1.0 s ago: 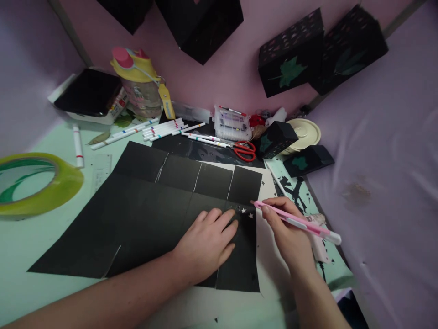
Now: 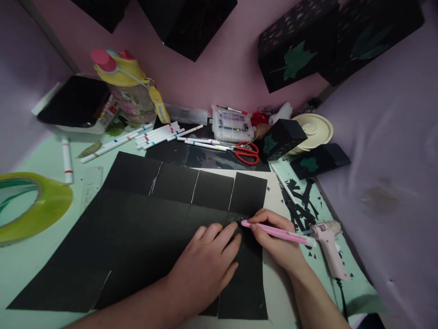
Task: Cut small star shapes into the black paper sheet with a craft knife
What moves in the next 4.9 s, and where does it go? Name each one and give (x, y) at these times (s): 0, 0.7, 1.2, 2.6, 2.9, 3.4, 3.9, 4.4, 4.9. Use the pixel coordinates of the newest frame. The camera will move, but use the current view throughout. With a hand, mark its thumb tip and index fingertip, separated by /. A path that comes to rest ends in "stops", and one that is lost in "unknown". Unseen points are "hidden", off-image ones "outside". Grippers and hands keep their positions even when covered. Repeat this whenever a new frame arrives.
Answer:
pink craft knife: (277, 232) (277, 232) (276, 232) (295, 224) (286, 228) (284, 238) (259, 255) (343, 230) (306, 249)
left hand: (237, 261)/(243, 238) (238, 261)/(243, 236) (238, 261)/(243, 237) (235, 260)/(243, 239) (234, 251)/(235, 232) (236, 241)/(235, 235) (230, 245)/(235, 226) (230, 244)/(236, 246) (229, 242)/(235, 244)
right hand: (253, 224)/(251, 227) (252, 224)/(251, 227) (251, 224)/(249, 227) (270, 211)/(267, 210) (266, 218)/(264, 227) (260, 225)/(257, 228) (238, 244)/(241, 242) (317, 211)/(330, 209) (284, 223)/(271, 209)

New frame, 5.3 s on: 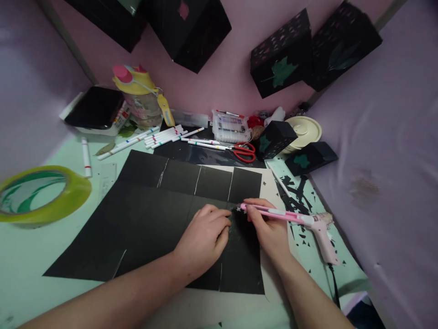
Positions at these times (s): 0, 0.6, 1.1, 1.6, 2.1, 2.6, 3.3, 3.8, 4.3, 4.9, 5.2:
pink craft knife: (274, 213) (262, 221) (260, 221) (258, 233) (259, 231) (259, 230) stops
right hand: (248, 205)/(244, 203) (240, 211)/(235, 209) (239, 211)/(234, 209) (237, 215)/(233, 215) (237, 215)/(234, 217) (238, 215)/(234, 217) (239, 212)/(235, 212) (237, 213)/(233, 212) (237, 215)/(234, 217) (235, 214)/(233, 214) (238, 214)/(235, 214)

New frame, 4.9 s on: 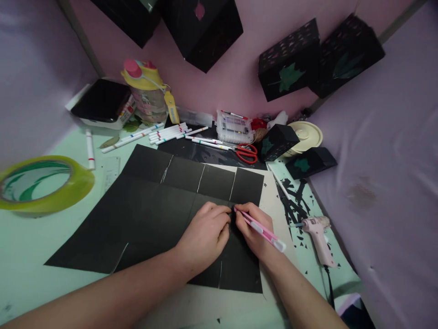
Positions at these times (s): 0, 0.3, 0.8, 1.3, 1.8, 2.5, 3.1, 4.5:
pink craft knife: (259, 228) (262, 227) (277, 223) (274, 223) (271, 225) (269, 227) (267, 233) (269, 232)
black paper sheet: (168, 218) (168, 218) (181, 211) (187, 209) stops
left hand: (227, 223)/(231, 228) (228, 224)/(231, 228) (230, 236)/(236, 221) (231, 235)/(236, 228) stops
right hand: (237, 213)/(235, 213) (240, 213)/(237, 213) (250, 212)/(247, 210) (249, 213)/(250, 217) (246, 215)/(247, 218) (245, 217)/(247, 220) stops

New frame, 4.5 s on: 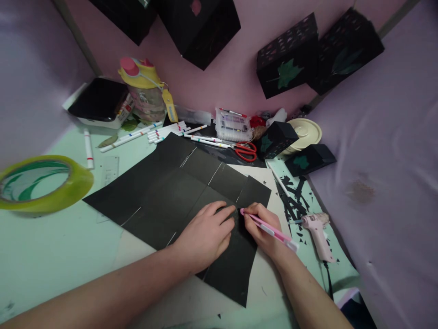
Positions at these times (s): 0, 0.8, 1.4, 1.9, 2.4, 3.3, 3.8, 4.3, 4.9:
pink craft knife: (268, 228) (268, 233) (268, 230) (271, 220) (273, 216) (273, 217) (271, 223) (270, 227) (270, 227)

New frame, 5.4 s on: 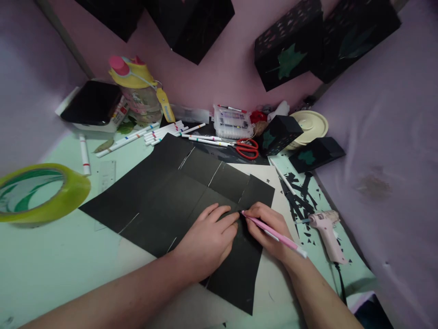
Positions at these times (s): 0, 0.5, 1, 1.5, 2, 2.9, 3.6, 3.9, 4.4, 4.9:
pink craft knife: (273, 232) (276, 227) (277, 226) (276, 225) (277, 227) (280, 220) (279, 217) (279, 216) (278, 213) (279, 213)
right hand: (248, 221)/(244, 219) (250, 217)/(247, 217) (250, 215)/(248, 216) (249, 216)/(249, 215) (250, 216)/(249, 217) (256, 212)/(253, 209) (254, 214)/(249, 213) stops

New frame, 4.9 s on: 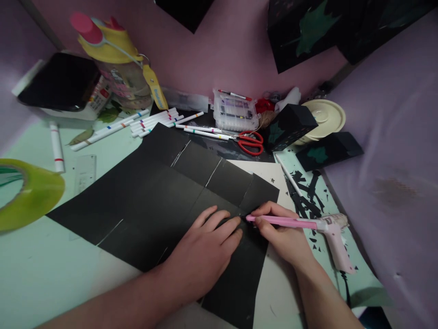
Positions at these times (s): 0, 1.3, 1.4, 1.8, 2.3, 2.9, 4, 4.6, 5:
pink craft knife: (286, 221) (286, 224) (286, 224) (288, 222) (286, 224) (284, 209) (282, 213) stops
right hand: (257, 219)/(254, 221) (256, 219)/(252, 221) (256, 219)/(253, 221) (257, 218)/(255, 222) (256, 214)/(252, 215) (257, 209)/(256, 207) (256, 217)/(258, 218) (254, 219)/(255, 218) (250, 218)/(257, 219)

